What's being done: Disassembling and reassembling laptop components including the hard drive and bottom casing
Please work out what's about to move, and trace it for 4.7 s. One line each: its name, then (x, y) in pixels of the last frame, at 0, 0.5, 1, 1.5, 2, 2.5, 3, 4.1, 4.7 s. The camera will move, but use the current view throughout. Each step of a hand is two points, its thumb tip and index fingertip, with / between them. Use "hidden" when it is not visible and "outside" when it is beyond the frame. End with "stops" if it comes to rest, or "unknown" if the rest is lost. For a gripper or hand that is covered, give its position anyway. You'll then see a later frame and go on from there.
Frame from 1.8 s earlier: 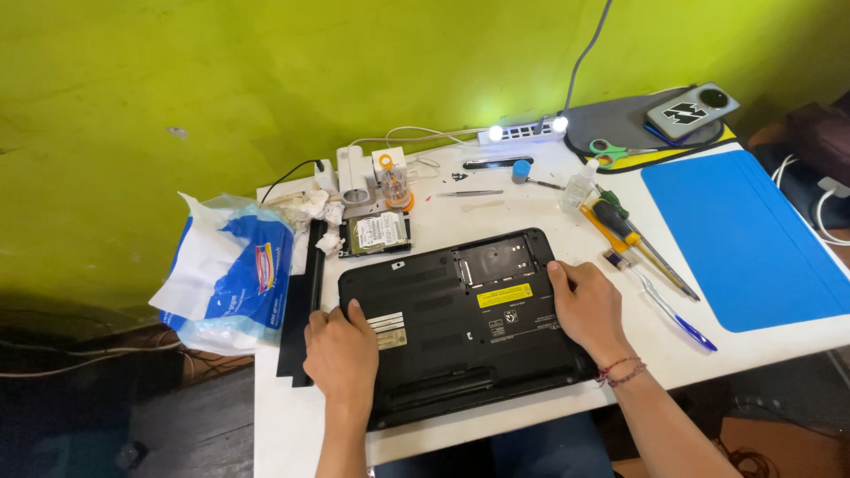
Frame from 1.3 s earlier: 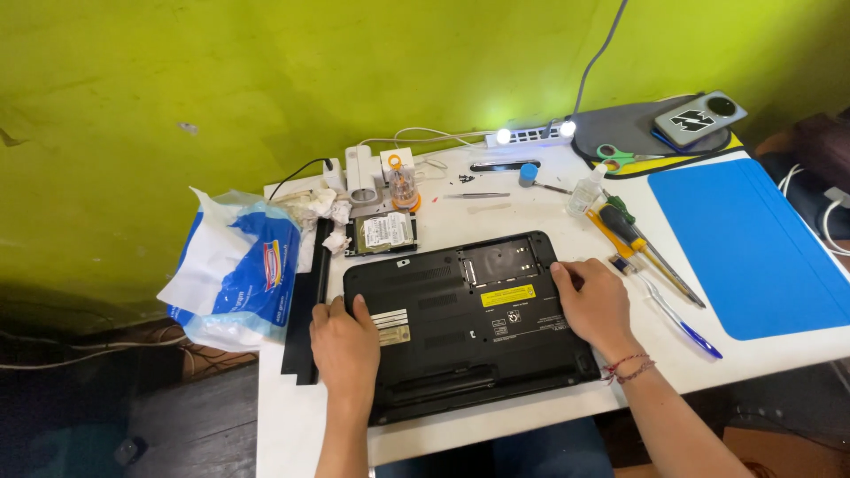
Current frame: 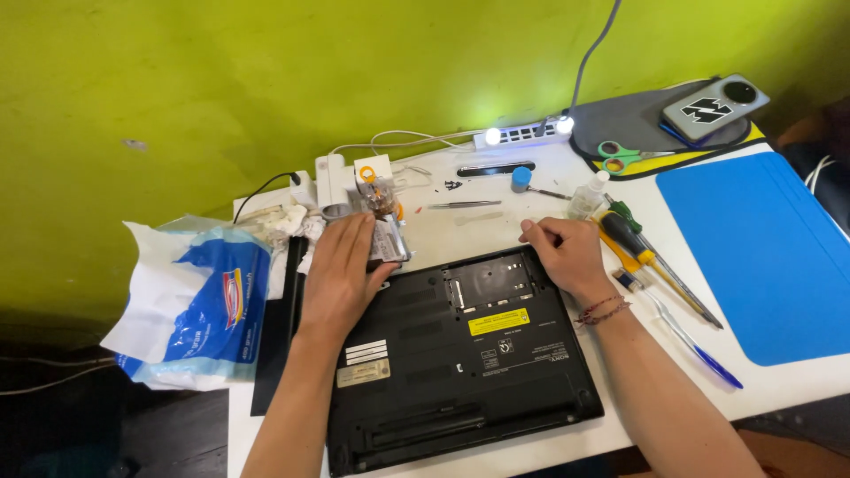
laptop hard drive in metal caddy: (377, 242) (498, 250) (507, 257) (503, 266) (501, 276) stops
left hand: (399, 259)/(373, 217) (511, 277)/(499, 218) (489, 282)/(463, 233) (370, 294)/(366, 278) (355, 296)/(358, 280) stops
right hand: (524, 223)/(527, 242) (528, 236)/(519, 213) (527, 243)/(521, 224) (525, 249)/(517, 232) (521, 259)/(514, 243) (508, 268)/(508, 241) (517, 307)/(507, 239) (517, 299)/(512, 244) (524, 297)/(521, 245)

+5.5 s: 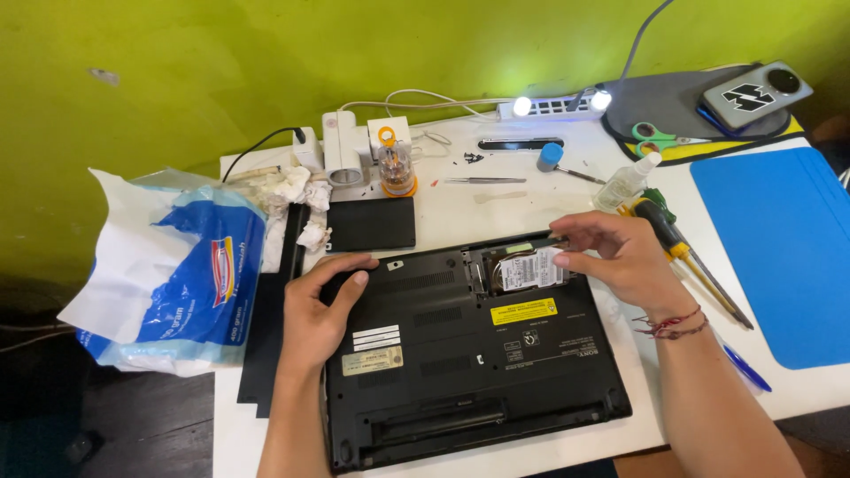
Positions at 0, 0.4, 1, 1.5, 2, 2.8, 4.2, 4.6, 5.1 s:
laptop hard drive in metal caddy: (534, 268) (581, 235) (512, 236) (527, 252) (532, 260) (520, 266) stops
left hand: (366, 273)/(372, 256) (354, 270)/(364, 252) (477, 238)/(469, 234) (496, 261)/(488, 236) (432, 249)/(430, 231) (448, 272)/(450, 266) (474, 308)/(477, 297) (482, 312)/(484, 300) (488, 321)/(483, 289)
right hand: (552, 265)/(552, 224) (591, 248)/(606, 224) (544, 266)/(555, 254) (526, 279)/(537, 221) (539, 290)/(535, 233) (527, 295)/(518, 242) (528, 293)/(517, 244) (530, 293)/(517, 244) (560, 288)/(551, 227)

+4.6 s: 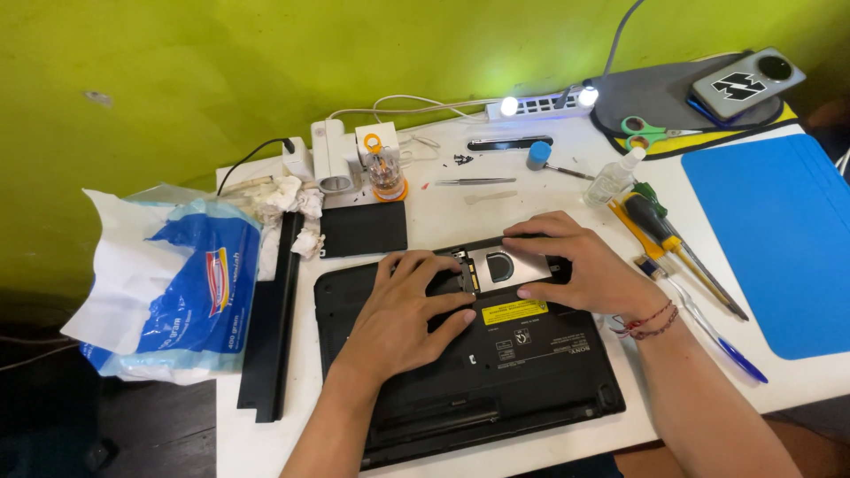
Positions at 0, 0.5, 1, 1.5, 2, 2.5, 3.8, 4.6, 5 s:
left hand: (470, 314)/(472, 302) (476, 323)/(470, 290) (492, 335)/(475, 267) (484, 332)/(471, 255) (468, 262)/(472, 240) (463, 247)/(469, 243) (463, 254)/(470, 245) (489, 257)/(484, 242) (491, 258)/(498, 242)
right hand: (517, 293)/(504, 244) (548, 286)/(538, 227) (557, 278)/(546, 227) (554, 279)/(544, 230) (551, 279)/(542, 234) (551, 279)/(541, 233) (551, 279)/(542, 233) (550, 261)/(543, 226) (534, 241)/(528, 228)

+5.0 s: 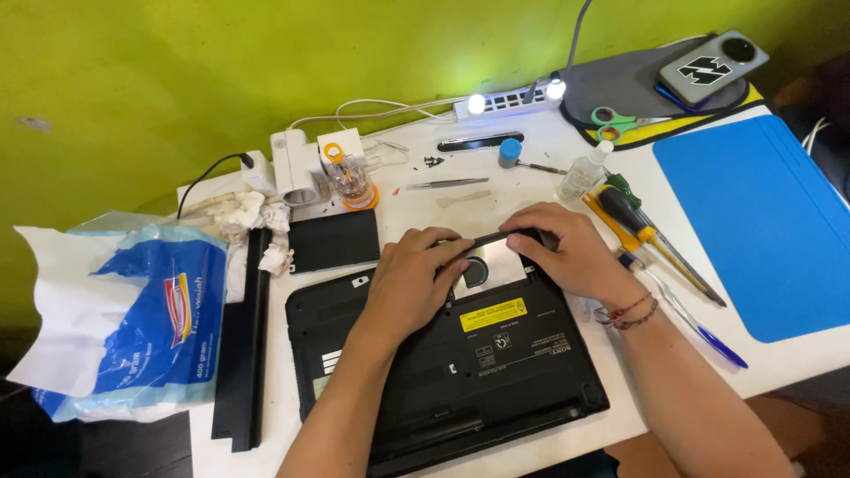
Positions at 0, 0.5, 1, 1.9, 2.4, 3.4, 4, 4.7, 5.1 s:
right hand: (508, 242)/(501, 228) (497, 237)/(498, 230) (490, 240)/(494, 230) (522, 244)/(515, 227) (520, 242)/(523, 231) (519, 236)/(524, 229) (518, 235)/(521, 229) (529, 230)/(523, 225) (513, 240)/(509, 223)

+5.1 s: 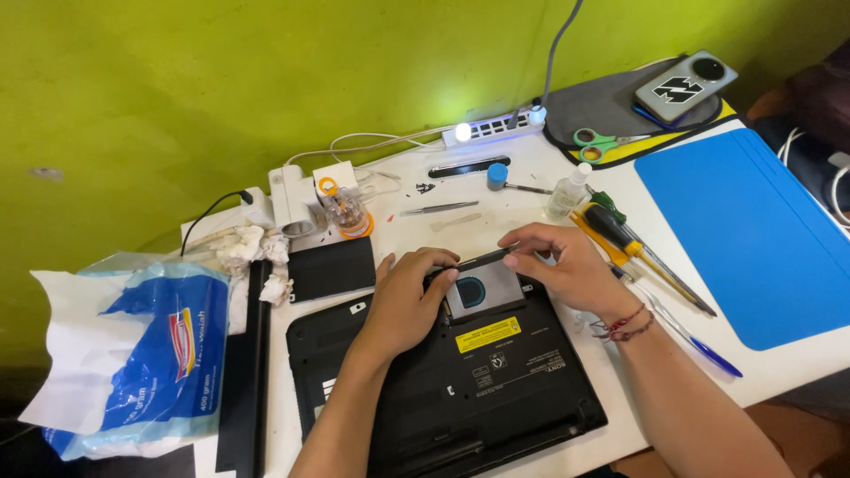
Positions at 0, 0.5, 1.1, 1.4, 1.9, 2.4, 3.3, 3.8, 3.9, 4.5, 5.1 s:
left hand: (455, 269)/(457, 268) (444, 251)/(446, 281) (436, 252)/(439, 273) (418, 288)/(412, 268) (450, 345)/(425, 271) (438, 327)/(424, 273) (429, 314)/(436, 273) (423, 312)/(437, 285) (425, 312)/(437, 289) (432, 312)/(436, 287) (434, 318)/(434, 282)
right hand: (502, 261)/(497, 245) (504, 247)/(499, 235) (490, 315)/(484, 250) (508, 308)/(496, 248) (497, 319)/(481, 261) (490, 314)/(475, 261) (489, 319)/(476, 270) (491, 320)/(479, 282) (493, 321)/(482, 286) (497, 309)/(484, 267) (517, 288)/(501, 254)

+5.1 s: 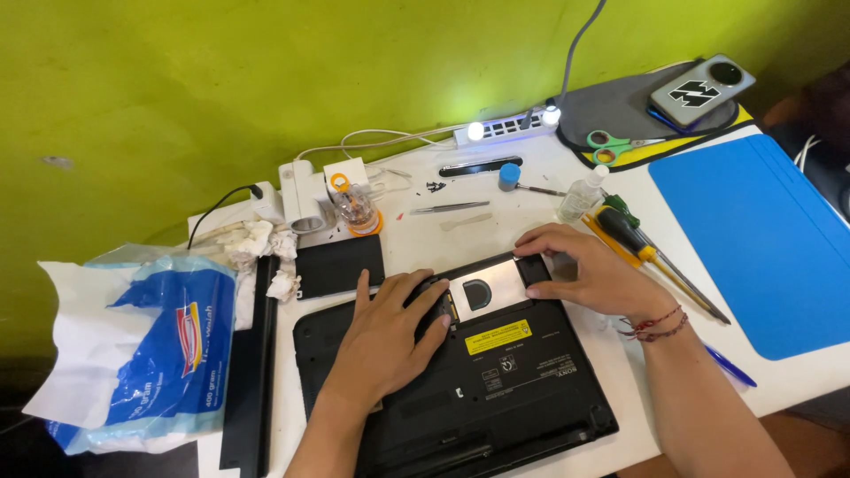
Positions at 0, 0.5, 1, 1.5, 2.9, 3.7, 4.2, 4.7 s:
left hand: (444, 320)/(445, 283) (447, 319)/(448, 283) (446, 319)/(445, 283) (461, 329)/(458, 285) (464, 344)/(464, 320) (461, 342)/(465, 320) (455, 349)/(459, 326) (452, 352)/(456, 327)
right hand: (529, 291)/(513, 256) (525, 290)/(509, 261) (524, 295)/(506, 259) (504, 289)/(491, 262) (512, 282)/(499, 239) (511, 274)/(496, 249) (480, 263)/(471, 244) (456, 208)/(455, 207)

